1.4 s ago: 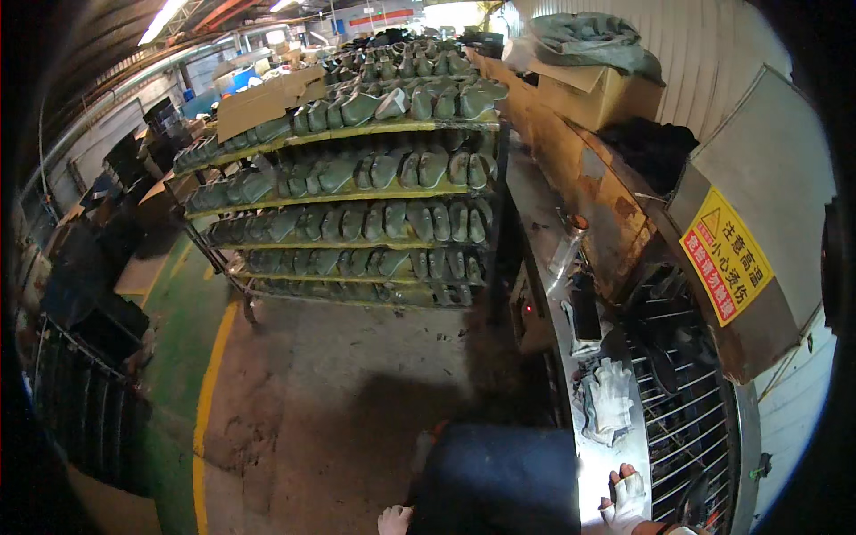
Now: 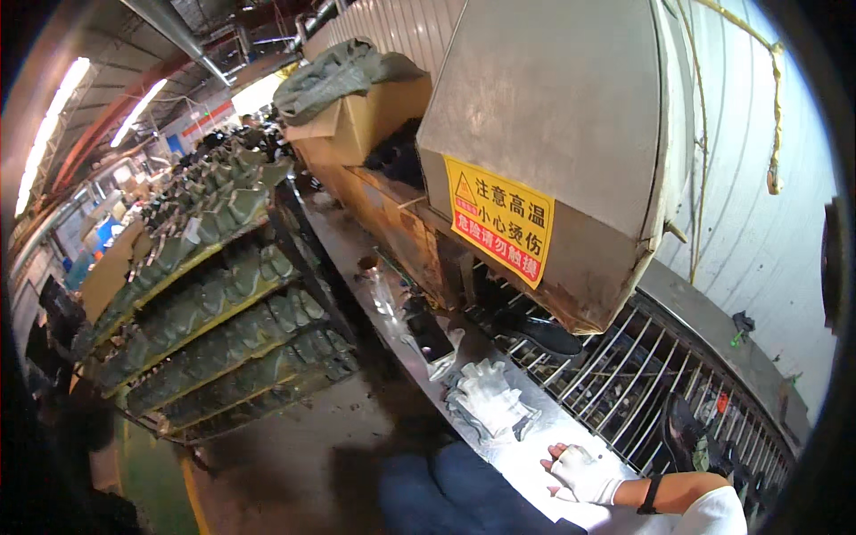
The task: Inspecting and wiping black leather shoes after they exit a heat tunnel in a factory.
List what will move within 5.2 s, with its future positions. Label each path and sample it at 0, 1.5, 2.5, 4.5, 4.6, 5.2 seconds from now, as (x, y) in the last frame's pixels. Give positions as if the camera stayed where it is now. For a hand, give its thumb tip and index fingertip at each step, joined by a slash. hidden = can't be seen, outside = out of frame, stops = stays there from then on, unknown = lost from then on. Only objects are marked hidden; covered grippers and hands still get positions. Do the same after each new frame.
black rubber shoe sole: (546, 334) (546, 334) (546, 334) (514, 432) (481, 430) (424, 464)
left hand: (381, 509)/(378, 505) (346, 524)/(347, 519) (466, 481)/(464, 494) (487, 472)/(501, 455) (477, 473)/(488, 458) (446, 485)/(451, 467)
right hand: (552, 490)/(545, 462) (553, 461)/(554, 436) (530, 437)/(529, 409) (539, 364)/(524, 391) (519, 376)/(498, 406) (580, 314)/(582, 333)

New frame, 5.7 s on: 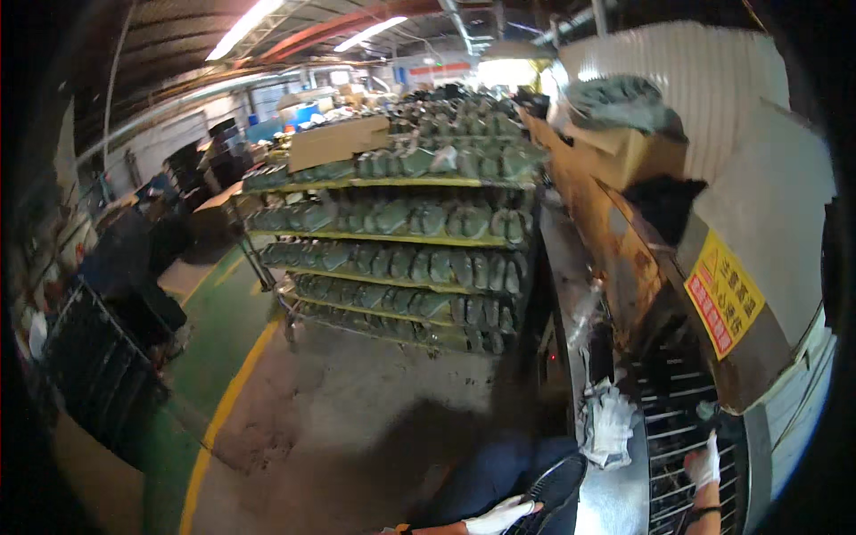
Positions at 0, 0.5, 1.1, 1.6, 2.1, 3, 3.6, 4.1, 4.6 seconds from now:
black leather shoe upper on a green last: (695, 399) (690, 424) (621, 507) (558, 509) (598, 507) (533, 499) (522, 507) (511, 506) (564, 521)
black rubber shoe sole: (548, 492) (539, 496) (546, 502) (533, 498) (521, 494) (509, 473) (517, 462) (529, 473) (528, 502)
left hand: (537, 502)/(541, 500) (525, 511)/(524, 515) (541, 476)/(542, 450) (556, 437)/(569, 435) (531, 440)/(550, 437) (524, 429)/(556, 429) (530, 508)/(540, 451) (488, 509)/(490, 439) (555, 496)/(556, 464)
right hand: (720, 430)/(700, 440) (706, 435)/(700, 431) (621, 534)/(628, 508) (587, 497)/(561, 501) (632, 494)/(587, 503) (560, 493)/(530, 500) (544, 511)/(514, 528) (569, 528)/outside outside/(572, 498)

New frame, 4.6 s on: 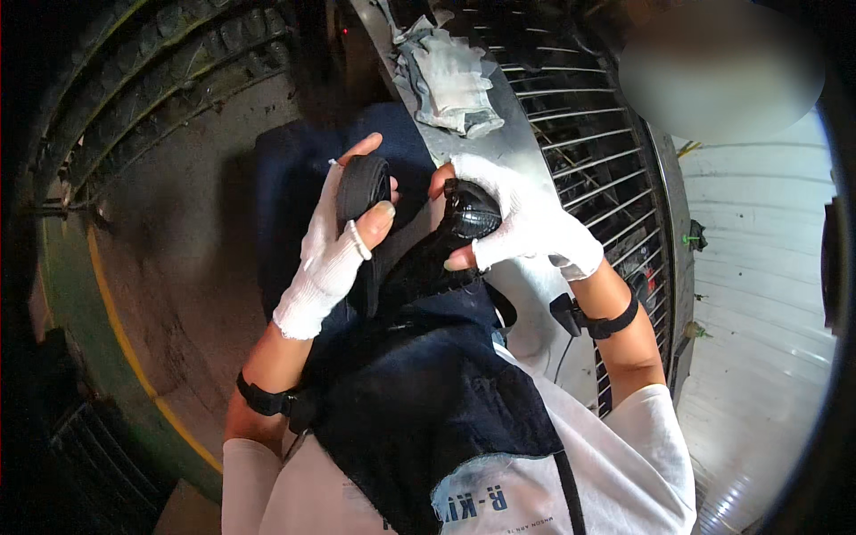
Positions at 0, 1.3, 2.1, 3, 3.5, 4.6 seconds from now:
black leather shoe upper on a green last: (439, 251) (409, 347) (319, 228) (331, 272) (268, 294) (335, 210)
black rubber shoe sole: (362, 227) (373, 349) (390, 194) (368, 225) (270, 164) (328, 216)
left hand: (395, 205)/(378, 146) (343, 276)/(375, 305) (254, 132)/(334, 135) (231, 218)/(339, 191) (306, 274)/(237, 168) (292, 176)/(292, 142)
right hand: (454, 272)/(434, 194) (403, 405)/(407, 290) (347, 416)/(340, 343) (377, 267)/(375, 227) (352, 274)/(345, 208) (424, 174)/(391, 182)

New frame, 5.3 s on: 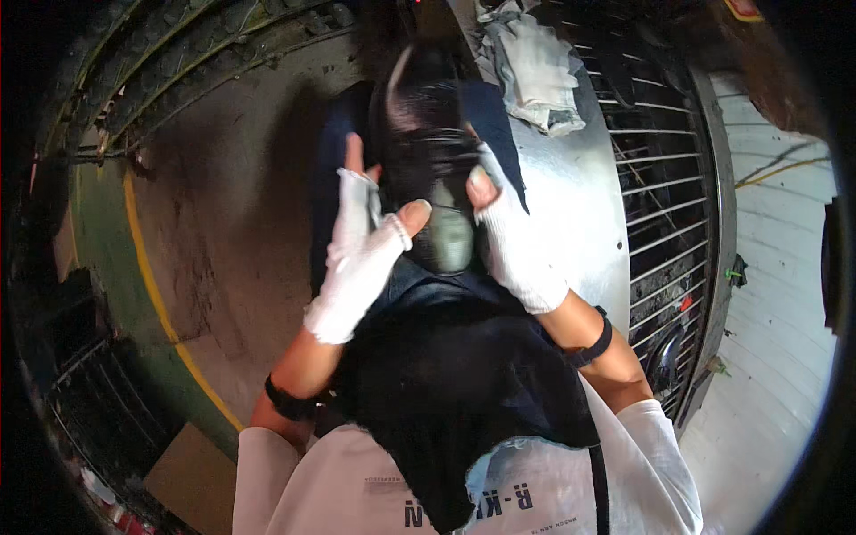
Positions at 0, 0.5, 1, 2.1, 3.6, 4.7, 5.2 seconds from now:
black leather shoe upper on a green last: (431, 160) (383, 150) (756, 286) (760, 431) stops
black rubber shoe sole: (379, 147) (422, 129) (606, 199) hidden hidden hidden hidden
left hand: (406, 191)/(370, 148) (369, 266)/(363, 163) (474, 188)/(487, 177) (455, 191)/(453, 197) (461, 154)/(442, 188) stops
right hand: (480, 164)/(449, 148) (457, 192)/(432, 147) (655, 227)/(647, 203) (540, 93)/(563, 65) (556, 146)/(570, 104) stops

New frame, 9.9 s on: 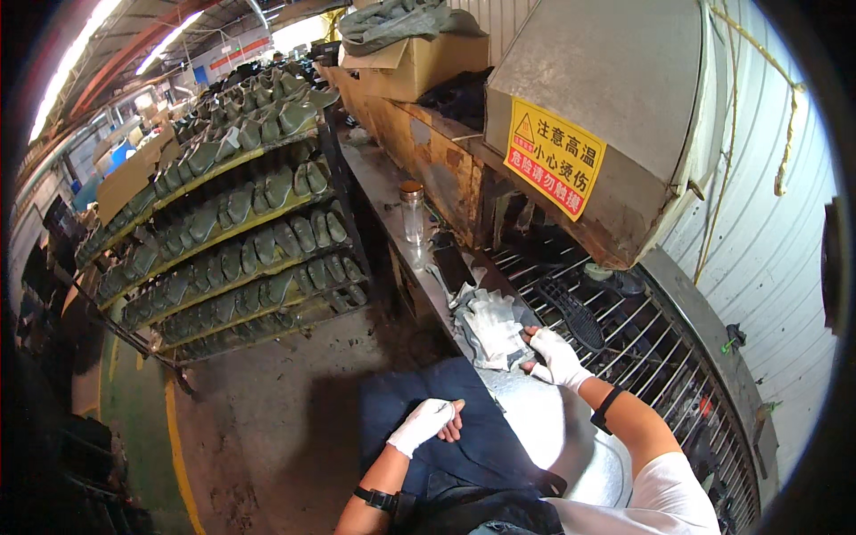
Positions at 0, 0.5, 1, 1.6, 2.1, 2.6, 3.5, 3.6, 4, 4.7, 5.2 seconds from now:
black rubber shoe sole: (574, 314) (574, 314) (574, 314) (574, 314) (574, 314) (574, 314) (574, 314) (574, 314) (574, 314) (591, 357) (493, 418)
left hand: (460, 402)/(456, 426) (461, 402)/(456, 426) (461, 403)/(456, 426) (460, 402)/(456, 426) (461, 402)/(457, 426) (460, 402)/(456, 425) (461, 402)/(456, 425) (461, 403)/(455, 427) (455, 403)/(452, 427) (455, 418)/(463, 427) (462, 428)/(462, 425)
right hand: (526, 366)/(527, 337) (526, 366)/(527, 337) (526, 365)/(527, 336) (527, 364)/(527, 336) (527, 364)/(527, 336) (525, 363)/(526, 336) (526, 363)/(527, 336) (526, 364)/(527, 337) (527, 358)/(530, 332) (581, 352)/(594, 335) (569, 365)/(571, 337)

